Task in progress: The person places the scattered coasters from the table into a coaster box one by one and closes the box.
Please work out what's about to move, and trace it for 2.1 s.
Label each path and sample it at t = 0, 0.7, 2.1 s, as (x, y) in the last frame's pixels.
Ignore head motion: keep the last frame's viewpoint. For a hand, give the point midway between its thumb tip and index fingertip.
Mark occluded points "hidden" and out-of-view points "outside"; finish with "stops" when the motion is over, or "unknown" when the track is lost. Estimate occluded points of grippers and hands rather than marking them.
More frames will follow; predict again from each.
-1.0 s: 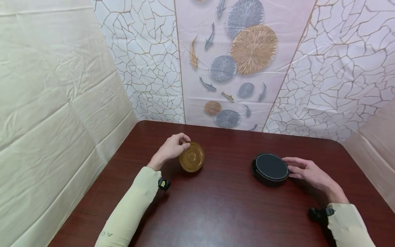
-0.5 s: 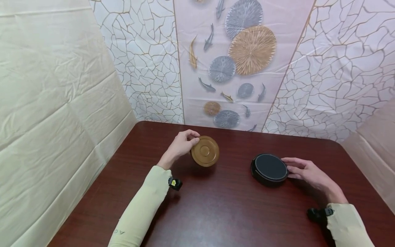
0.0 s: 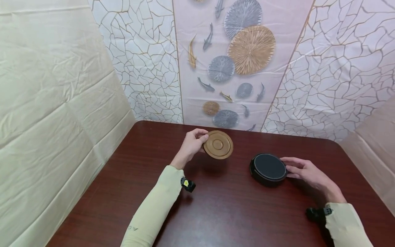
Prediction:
round brown wooden lid: (218, 145) (238, 150) (269, 161)
left hand: (213, 135) (231, 141) (260, 156)

